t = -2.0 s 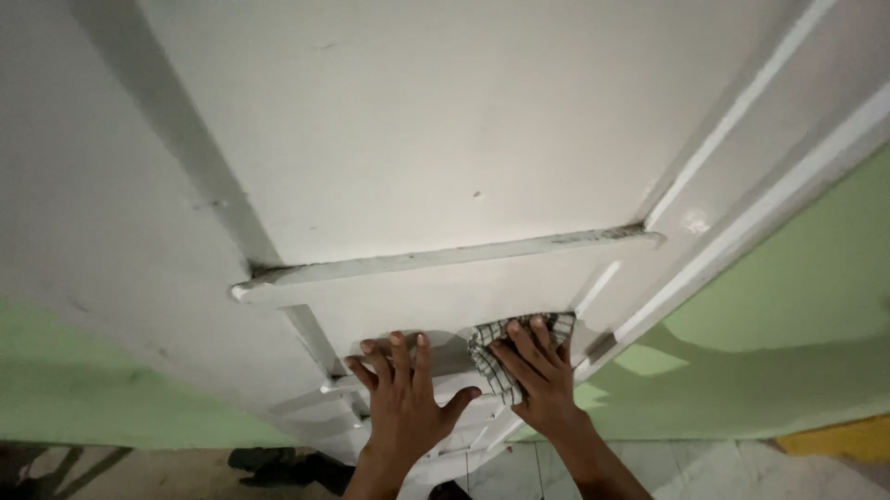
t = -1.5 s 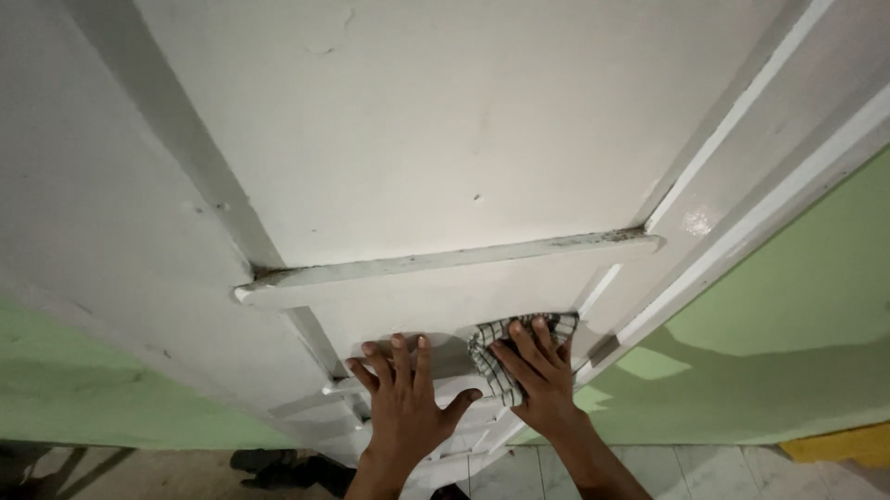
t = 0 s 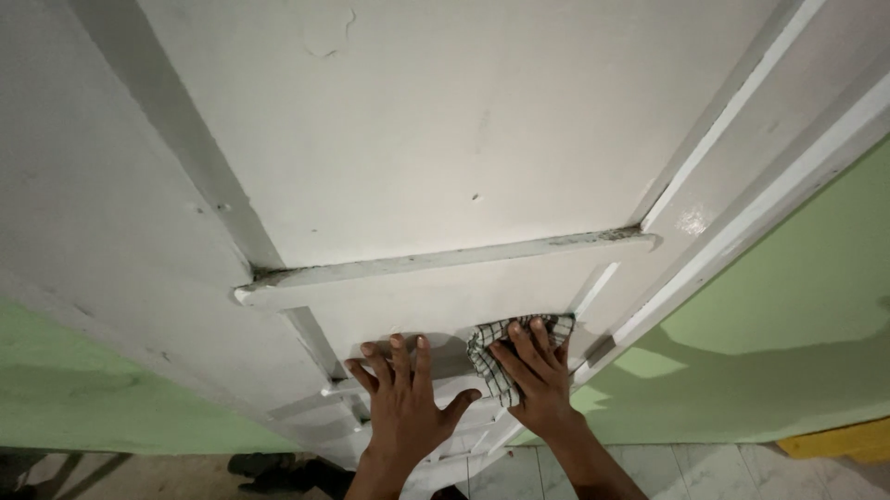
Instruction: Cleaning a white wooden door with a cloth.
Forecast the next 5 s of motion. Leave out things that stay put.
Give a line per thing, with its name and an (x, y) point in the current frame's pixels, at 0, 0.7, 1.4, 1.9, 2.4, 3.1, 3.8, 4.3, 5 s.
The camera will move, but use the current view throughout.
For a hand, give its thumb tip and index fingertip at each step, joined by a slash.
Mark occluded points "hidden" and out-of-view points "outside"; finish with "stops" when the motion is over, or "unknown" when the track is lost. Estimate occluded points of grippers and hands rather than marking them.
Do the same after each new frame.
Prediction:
right hand: (508, 370)/(495, 344) (502, 367)/(497, 341) (493, 371)/(494, 343) (473, 370)/(484, 332) (476, 373)/(486, 336) (490, 367)/(489, 336) (483, 374)/(492, 333) stops

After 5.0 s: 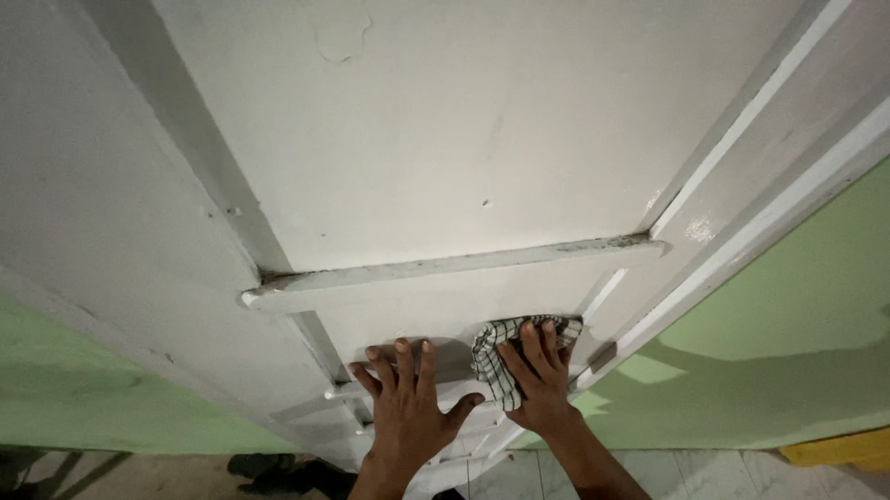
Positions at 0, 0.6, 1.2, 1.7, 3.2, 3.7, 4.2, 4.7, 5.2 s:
black and white checkered cloth: (523, 354) (517, 348) (516, 344) (506, 342) (515, 344) (509, 341) (516, 343) (521, 341) (508, 346)
left hand: (479, 400)/(422, 344) (477, 398)/(421, 345) (476, 398)/(420, 344) (472, 398)/(418, 343) (473, 398)/(419, 344) (472, 396)/(420, 343) (474, 398)/(420, 343) (473, 391)/(427, 342) (485, 419)/(450, 377)
right hand: (489, 381)/(500, 341) (489, 376)/(494, 335) (478, 385)/(489, 333) (478, 366)/(476, 333) (479, 375)/(489, 331) (470, 376)/(486, 326) (484, 366)/(488, 331) (492, 360)/(493, 332) (487, 358)/(491, 339)

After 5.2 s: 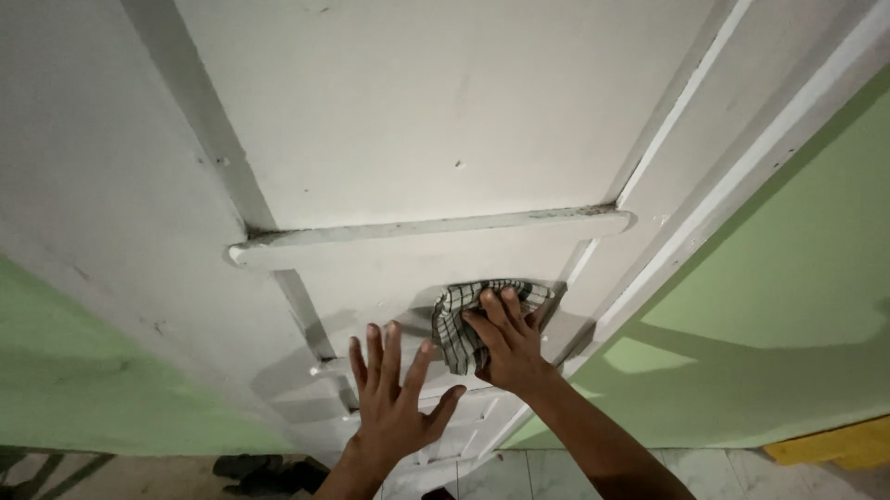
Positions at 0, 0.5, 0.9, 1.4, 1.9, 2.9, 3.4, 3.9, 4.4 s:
black and white checkered cloth: (485, 321) (457, 317) (430, 317) (394, 313) (371, 322) (380, 336) (379, 335) (373, 323) (365, 328)
left hand: (461, 386)/(425, 340) (443, 360)/(447, 331) (407, 350)/(415, 314) (452, 345)/(425, 305) (398, 344)/(412, 317) (395, 352)/(421, 327) (395, 355)/(416, 325) (394, 347)/(409, 314) (383, 346)/(401, 320)
right hand: (466, 333)/(468, 312) (443, 355)/(445, 320) (439, 353)/(442, 317) (459, 363)/(445, 334) (471, 354)/(494, 314) (480, 342)/(512, 301) stops

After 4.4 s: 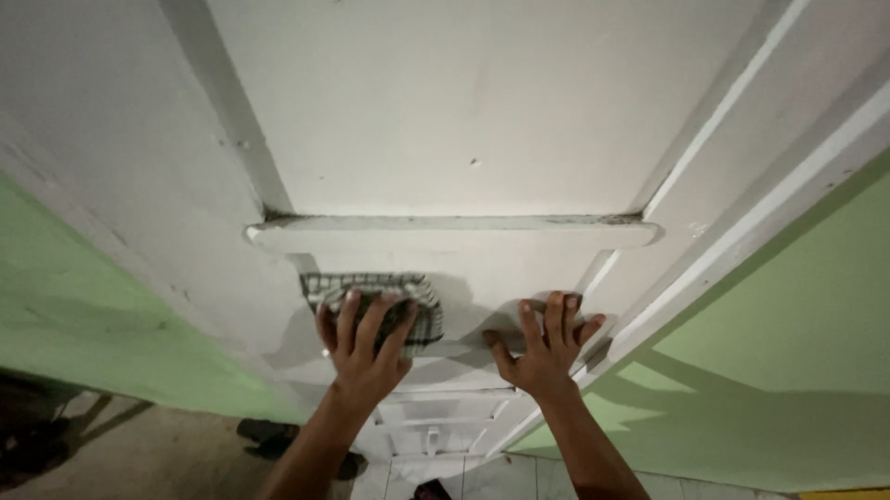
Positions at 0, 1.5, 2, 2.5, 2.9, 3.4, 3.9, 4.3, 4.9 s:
black and white checkered cloth: (374, 310) (377, 321) (391, 310) (382, 303) (382, 318) (381, 324) (379, 329) (396, 318) (403, 320)
left hand: (390, 330)/(410, 306) (380, 341)/(414, 319) (393, 325)/(428, 309) (387, 324)/(420, 305) (386, 334)/(419, 317) (382, 344)/(419, 323) (380, 345)/(414, 327) (396, 333)/(433, 317) (404, 336)/(441, 317)

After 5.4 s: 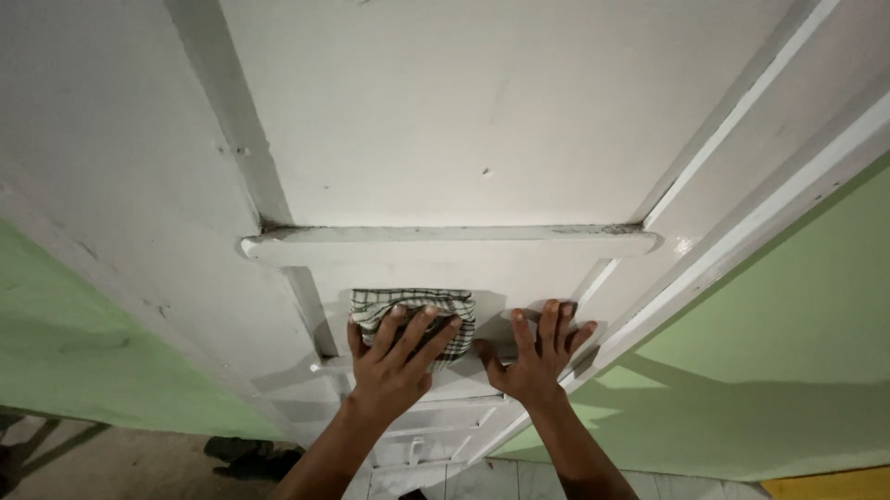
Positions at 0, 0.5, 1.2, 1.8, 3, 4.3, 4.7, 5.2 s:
black and white checkered cloth: (412, 325) (404, 329) (382, 329) (380, 333) (385, 328) (400, 326) (395, 340) (381, 349)
left hand: (414, 347)/(453, 323) (405, 349)/(444, 326) (391, 356)/(424, 327) (388, 365)/(421, 331) (394, 364)/(428, 330) (407, 361)/(441, 327) (402, 370)/(437, 338) (390, 382)/(421, 345)

